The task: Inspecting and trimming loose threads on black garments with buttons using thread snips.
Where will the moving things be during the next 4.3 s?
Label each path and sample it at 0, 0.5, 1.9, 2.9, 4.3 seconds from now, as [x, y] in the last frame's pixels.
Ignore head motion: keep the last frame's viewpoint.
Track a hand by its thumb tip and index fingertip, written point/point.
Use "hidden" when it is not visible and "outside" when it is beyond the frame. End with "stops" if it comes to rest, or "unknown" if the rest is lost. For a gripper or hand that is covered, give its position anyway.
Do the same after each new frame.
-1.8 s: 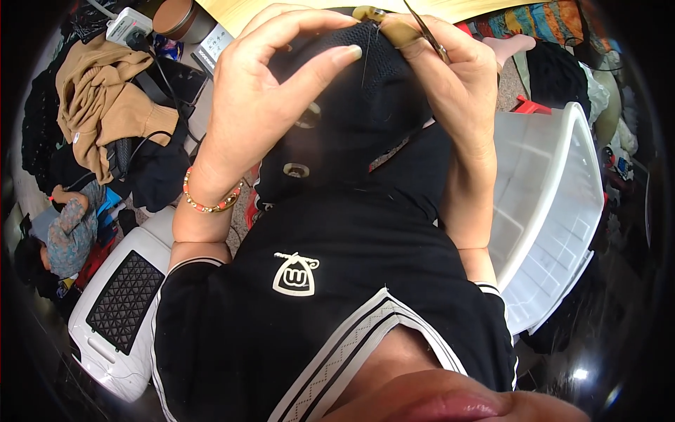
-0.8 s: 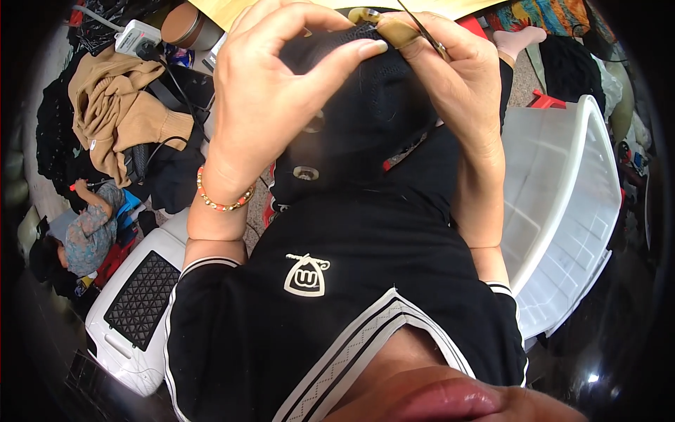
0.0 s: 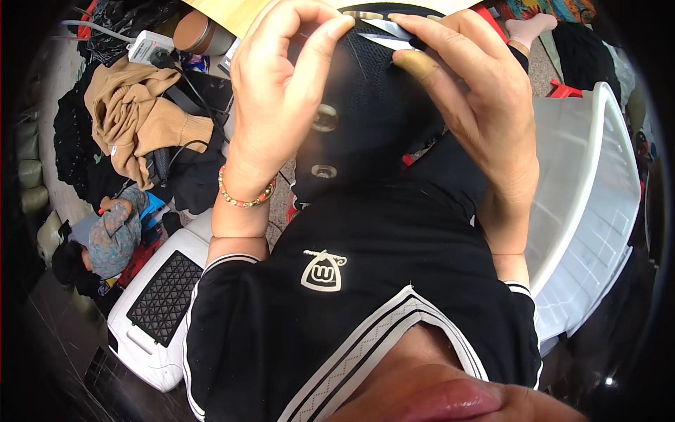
metal thread snips: [406, 38] [394, 31] [362, 116] [384, 113] [430, 42]
black buttoned knit cardigan: [369, 105] [365, 102] [363, 119] [362, 134] [377, 111]
left hand: [333, 29]/[331, 23] [321, 28]/[328, 23] [330, 134]/[302, 117] [338, 119]/[316, 91] [356, 63]/[334, 44]
right hand: [403, 63]/[396, 19] [400, 51]/[401, 14] [373, 133]/[365, 101] [375, 131]/[376, 78] [400, 43]/[375, 28]

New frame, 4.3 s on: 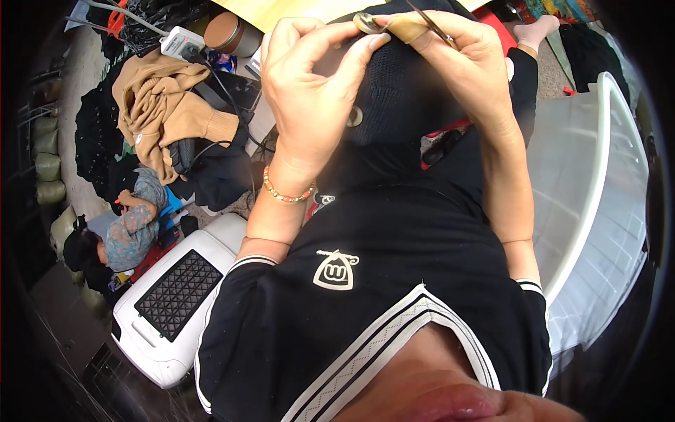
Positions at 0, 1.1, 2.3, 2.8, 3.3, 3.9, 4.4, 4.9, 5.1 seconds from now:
metal thread snips: [438, 30] [391, 43] [429, 96] [387, 116] [375, 117] [374, 136] [409, 108] stops
black buttoned knit cardigan: [395, 90] [385, 101] [378, 114] [383, 120] [391, 104] [385, 101] [381, 114] [375, 122] [374, 120]
left hand: [375, 48]/[356, 31] [341, 40]/[332, 35] [317, 117]/[297, 105] [353, 128]/[336, 118] [357, 137]/[346, 132] [345, 125]/[339, 98] [353, 114]/[341, 99] [331, 113]/[324, 107] [328, 115]/[316, 94]
right hand: [412, 31]/[390, 19] [401, 61]/[397, 19] [425, 108]/[419, 68] [400, 128]/[383, 107] [392, 125]/[376, 107] [380, 127]/[360, 105] [380, 106]/[370, 83] [382, 107]/[374, 86] [382, 108]/[375, 86]

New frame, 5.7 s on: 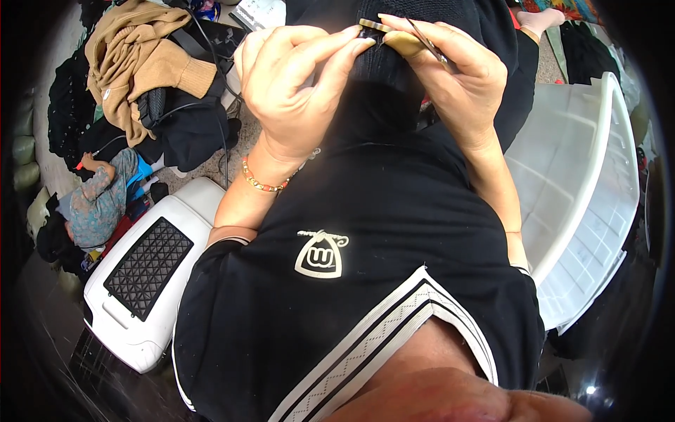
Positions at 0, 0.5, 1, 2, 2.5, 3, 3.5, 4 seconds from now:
metal thread snips: [430, 45] [436, 52] [426, 56] [418, 49] [428, 49] [432, 41] [426, 37] [414, 35]
black buttoned knit cardigan: [385, 58] [391, 63] [408, 63] [401, 62] [403, 64] [408, 55] [406, 53] [403, 54]
left hand: [359, 49]/[350, 35] [368, 40]/[361, 26] [375, 24]/[370, 13] [364, 24]/[357, 12] [362, 10]/outside outside [377, 2]/outside [378, 3]/outside
right hand: [394, 44]/[392, 17] [402, 59]/[410, 14] [416, 75]/[429, 35] [415, 65]/[429, 26] [426, 74]/[443, 28] [426, 56]/[442, 16] [425, 58]/[440, 11] [423, 59]/[433, 19]

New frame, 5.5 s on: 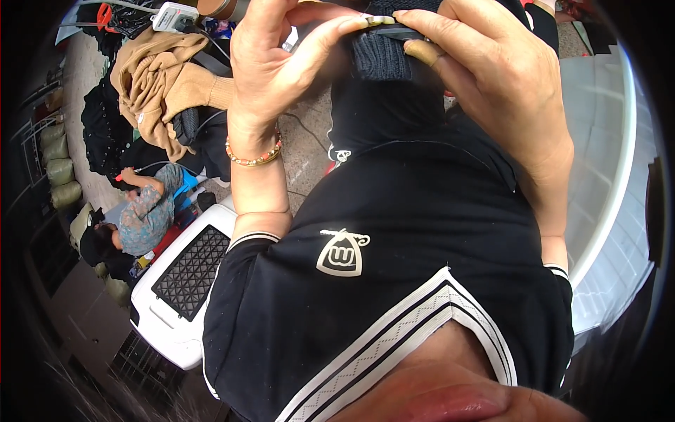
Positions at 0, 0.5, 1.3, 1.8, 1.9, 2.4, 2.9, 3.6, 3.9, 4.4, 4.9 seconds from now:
metal thread snips: [406, 34] [395, 32] [460, 57] [518, 30] [545, 24] [512, 17] [584, 21] [527, 5] [568, 17] hidden hidden
black buttoned knit cardigan: [385, 55] [390, 56] [414, 37] [381, 13] [381, 14] [382, 30] [412, 34] [407, 3] outside hidden hidden
left hand: [327, 28]/outside [331, 22]/outside [361, 53]/[344, 17] [340, 74]/[332, 72] [316, 63]/[308, 64] outside unknown
right hand: [427, 57]/[422, 23] [422, 55]/[442, 42] [469, 84]/[455, 47] [522, 52]/[514, 16] [548, 42]/[534, 8] [497, 8]/[500, 20] [586, 38]/outside [512, 5]/[519, 20] unknown

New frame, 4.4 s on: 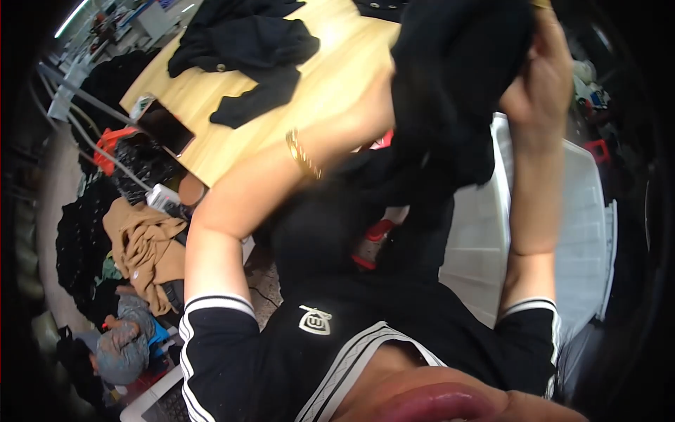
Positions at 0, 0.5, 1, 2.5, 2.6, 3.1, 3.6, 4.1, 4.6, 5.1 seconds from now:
metal thread snips: [479, 140] [526, 127] [495, 143] [485, 137] [486, 139] [484, 214] [479, 250] [484, 225] hidden hidden
black buttoned knit cardigan: [443, 95] [290, 35] [263, 61] stops
black buttoned knit cardigan: [531, 249] [531, 249] [531, 249] [531, 249] [531, 249] [531, 249] [531, 249] [531, 249] [500, 214] [507, 209]
large white plastic bin: [538, 222] [538, 222] [538, 222] [538, 222] [538, 222] [538, 222] [541, 235] [528, 207] [502, 204] [527, 189]
left hand: [398, 115]/[412, 69] outside [451, 156]/[476, 186] [434, 162]/[455, 191] [433, 162]/[458, 190] [433, 164]/[451, 189] [503, 207]/[499, 202] [501, 219]/[496, 214] [502, 237]/[497, 229] [502, 235]/[499, 228]
right hand: outside [520, 127]/[505, 124] [486, 141]/[477, 145] [474, 143]/[467, 143] [476, 141]/[469, 142] [534, 164]/[530, 165] [473, 243]/[470, 249] [476, 218]/[487, 228] [466, 203]/[469, 216] [471, 214]/[474, 220]

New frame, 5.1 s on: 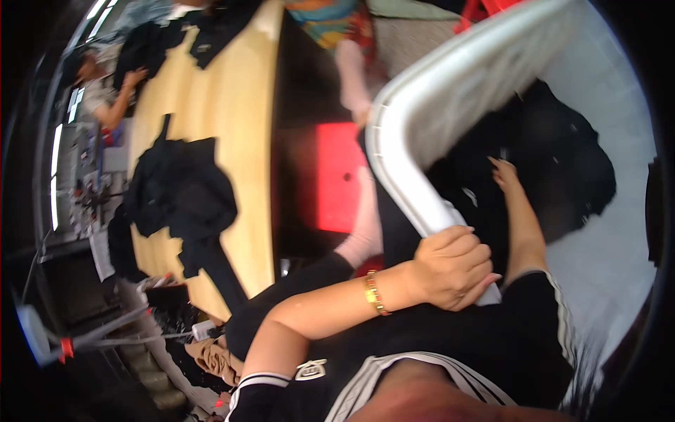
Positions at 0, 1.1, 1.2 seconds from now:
black buttoned knit cardigan: [517, 169] outside outside
left hand: [488, 276]/[482, 266] [166, 141]/[190, 113] [165, 140]/[188, 113]

